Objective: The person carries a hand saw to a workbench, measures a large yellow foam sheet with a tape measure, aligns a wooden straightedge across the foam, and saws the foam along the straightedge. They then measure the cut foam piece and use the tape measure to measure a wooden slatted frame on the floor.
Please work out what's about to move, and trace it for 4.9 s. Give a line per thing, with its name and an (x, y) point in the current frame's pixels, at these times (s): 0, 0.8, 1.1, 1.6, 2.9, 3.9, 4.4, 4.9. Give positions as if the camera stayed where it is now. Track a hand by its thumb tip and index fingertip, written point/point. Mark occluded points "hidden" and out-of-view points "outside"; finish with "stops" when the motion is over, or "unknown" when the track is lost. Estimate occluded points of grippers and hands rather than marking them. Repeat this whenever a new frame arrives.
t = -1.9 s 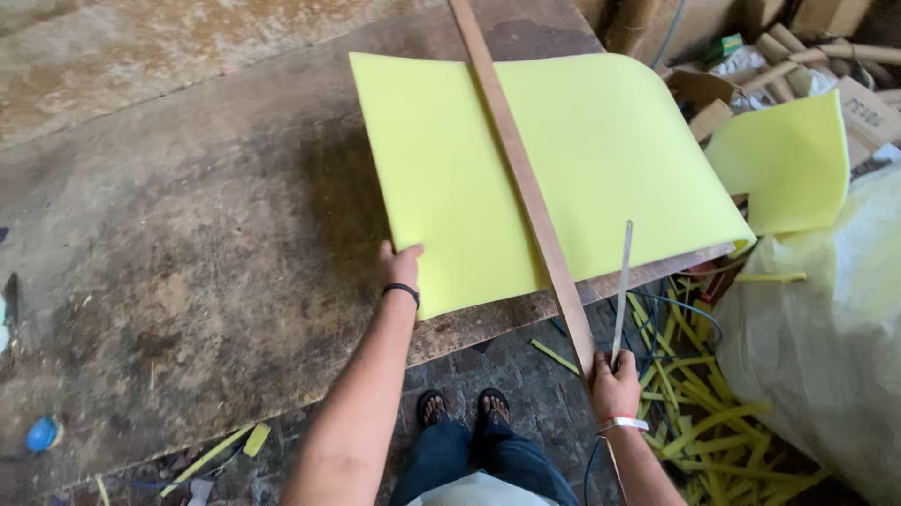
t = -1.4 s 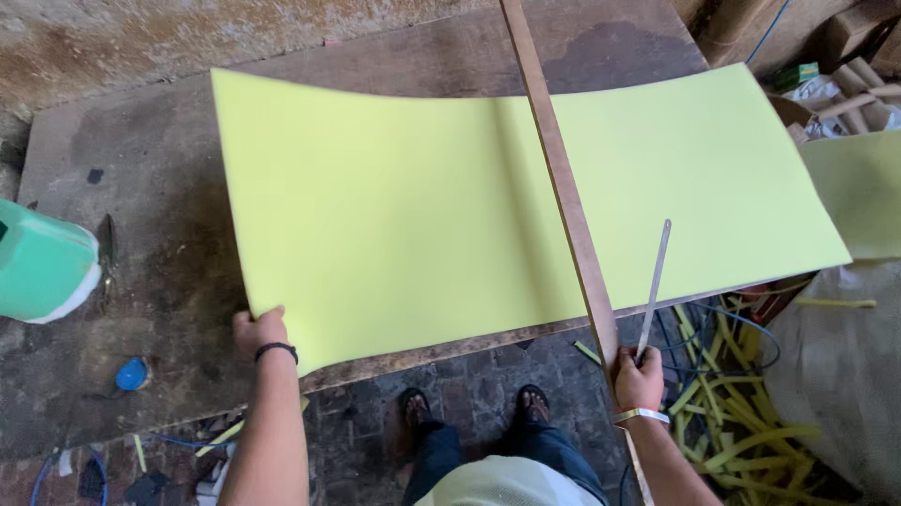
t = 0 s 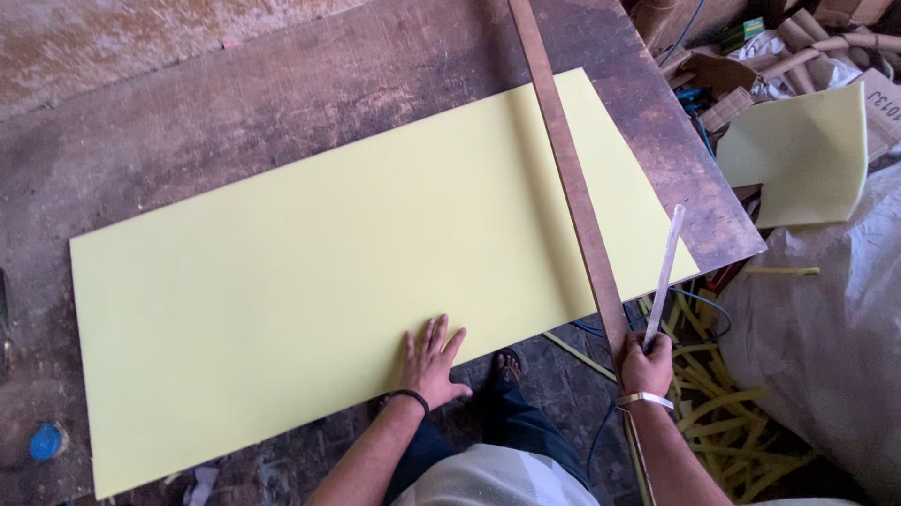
large yellow foam sheet: (366, 274) (386, 249) stops
long wooden straightedge: (584, 218) (531, 223) stops
metal saw blade: (664, 277) (459, 209) (381, 237) (263, 306) (450, 303) (382, 282) (390, 286) (411, 287)
blue tape measure: (45, 441) (45, 441) (45, 441) (82, 417) (114, 392) stops
left hand: (460, 386)/(456, 329) (341, 396)/(317, 363) (255, 390)/(238, 377) (92, 425)/(45, 401) (111, 394)/(119, 389) (110, 388)/(115, 383) (105, 390)/(110, 385) (111, 386)/(118, 380)
right hand: (632, 337)/(641, 343) (475, 275)/(482, 268) (368, 288)/(374, 284) (271, 367)/(282, 365) (429, 278)/(433, 279) (353, 297)/(354, 298) (362, 293)/(364, 297) (385, 284)/(391, 288)

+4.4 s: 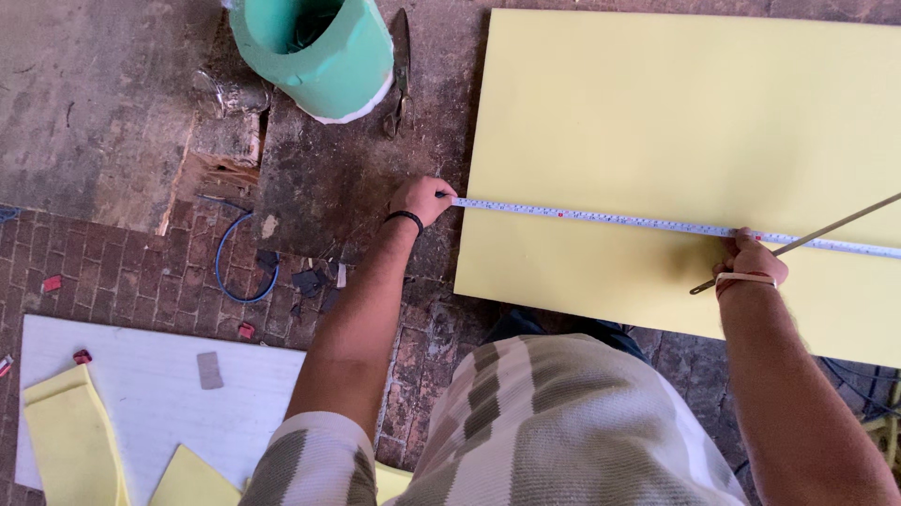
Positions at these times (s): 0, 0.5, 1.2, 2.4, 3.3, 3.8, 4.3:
metal saw blade: (802, 240) (819, 252) (838, 238) outside outside (865, 168) hidden
blue tape measure: (438, 197) (440, 196) (447, 197) (416, 208) (422, 184) (470, 53) (467, 55)
left hand: (454, 200)/(455, 196) (457, 198)/(460, 194) (460, 201)/(463, 200) (431, 217)/(427, 211) (438, 194)/(436, 192) (484, 69)/(484, 66) (481, 70)/(480, 68)
right hand: (744, 228)/(740, 233) (776, 231)/(772, 237) (806, 239)/(789, 256) outside outside (850, 220)/(837, 223) unknown

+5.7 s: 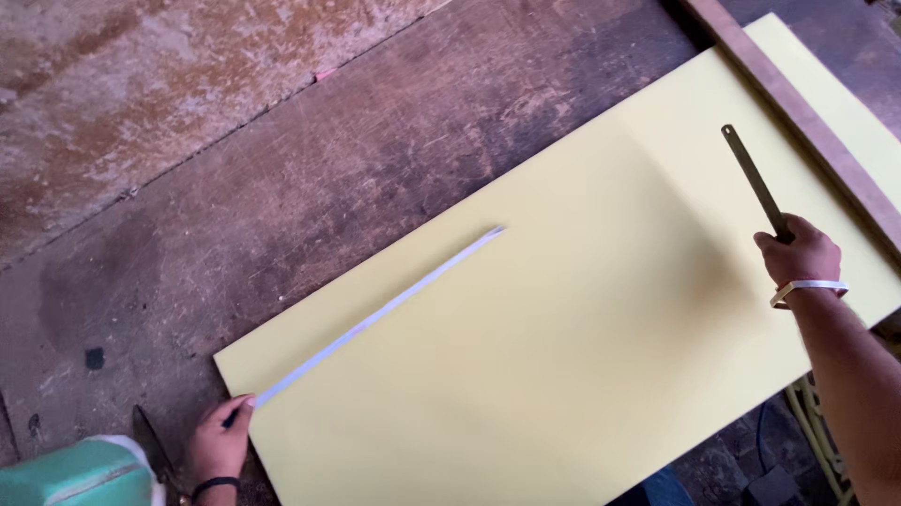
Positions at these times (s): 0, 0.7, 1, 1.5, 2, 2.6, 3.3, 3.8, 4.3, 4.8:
long wooden straightedge: (816, 134) (719, 159) (611, 199) (604, 215) (604, 218) (604, 224) (609, 230) (604, 225) stops
metal saw blade: (757, 186) (752, 203) (656, 261) (676, 290) (674, 297) stops
blue tape measure: (229, 419) (498, 306) stops
left hand: (257, 399)/(250, 390) (547, 261)/(531, 243) (620, 240)/(602, 215) (644, 215)/(597, 171) (634, 221)/(594, 175) stops
right hand: (759, 236)/(775, 220) (778, 250)/(799, 226) (691, 302)/(705, 277) (704, 336)/(718, 299) (703, 343)/(712, 307) stops

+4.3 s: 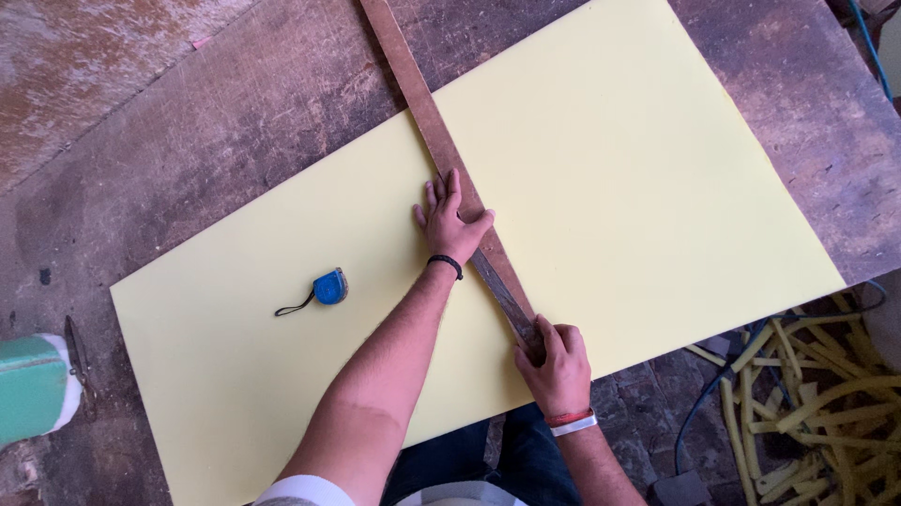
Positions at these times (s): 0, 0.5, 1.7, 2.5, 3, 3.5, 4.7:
smaller yellow foam piece: hidden hidden hidden hidden (618, 197) (618, 197) (514, 151)
long wooden straightedge: (470, 208) (467, 209) (463, 234) (429, 202) (472, 276) (498, 335) (280, 283)
metal saw blade: (504, 299) (502, 299) (573, 262) (437, 112) (563, 373) (644, 415) hidden
left hand: (494, 213)/(454, 165) (494, 213)/(453, 164) (480, 234)/(453, 163) (478, 242)/(457, 187) (479, 238)/(451, 158) (484, 263)/(465, 211) (360, 367)/(373, 359)
right hand: (519, 349)/(540, 316) (518, 348)/(539, 314) (589, 337)/(591, 331) (463, 166)/(458, 136) (595, 452)/(582, 409) outside/(693, 486) (568, 312)/(557, 305)

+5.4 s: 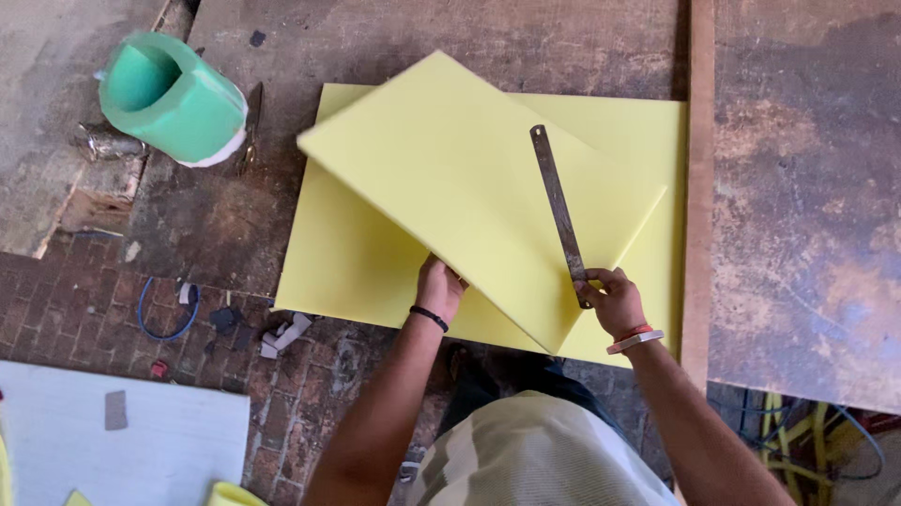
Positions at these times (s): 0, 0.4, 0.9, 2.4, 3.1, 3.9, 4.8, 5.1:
large yellow foam sheet: (486, 225) (486, 225) (486, 225) (555, 152) (502, 224) (369, 320) outside outside
smaller yellow foam piece: (479, 197) (464, 210) (385, 260) (352, 167) (291, 329) outside outside outside
metal saw blade: (559, 215) (592, 192) (515, 154) (618, 167) (541, 151) (419, 226) outside outside
blue tape measure: hidden hidden (527, 188) hidden (495, 55) stops
left hand: (453, 242)/(461, 234) (420, 253)/(415, 245) (391, 316)/(385, 316) (350, 225)/(367, 213) (282, 373)/(266, 349) outside outside outside
right hand: (577, 285)/(579, 279) (588, 260)/(588, 258) (524, 210)/(523, 203) (609, 236)/(614, 230) (579, 196)/(581, 196) (442, 263)/(447, 259) outside outside

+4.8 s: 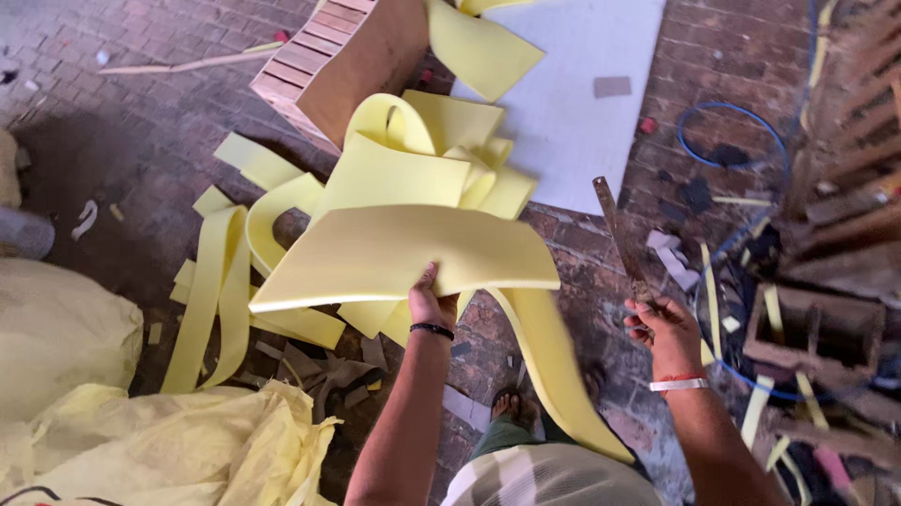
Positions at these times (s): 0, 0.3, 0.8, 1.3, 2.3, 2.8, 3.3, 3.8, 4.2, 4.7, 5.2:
large yellow foam sheet: (542, 344) (511, 274) (466, 116) (426, 130) (426, 130) (426, 130) hidden hidden hidden hidden hidden
smaller yellow foam piece: (408, 256) (392, 181) (328, 69) (379, 160) hidden hidden hidden hidden hidden hidden hidden
metal saw blade: (622, 246) (572, 162) (531, 45) (520, 52) (860, 334) outside outside hidden hidden hidden hidden
left hand: (432, 265)/(433, 256) (409, 184)/(412, 176) (345, 118)/(352, 111) (424, 174)/(434, 179) (649, 144)/(657, 154) (735, 169)/(738, 180) (797, 189)/(795, 202) outside outside outside outside
right hand: (643, 306)/(640, 305) (607, 211)/(603, 210) (569, 77)/(568, 77) (543, 69)/(542, 69) (812, 338)/(808, 337) outside (889, 370)/(874, 366) outside outside outside outside

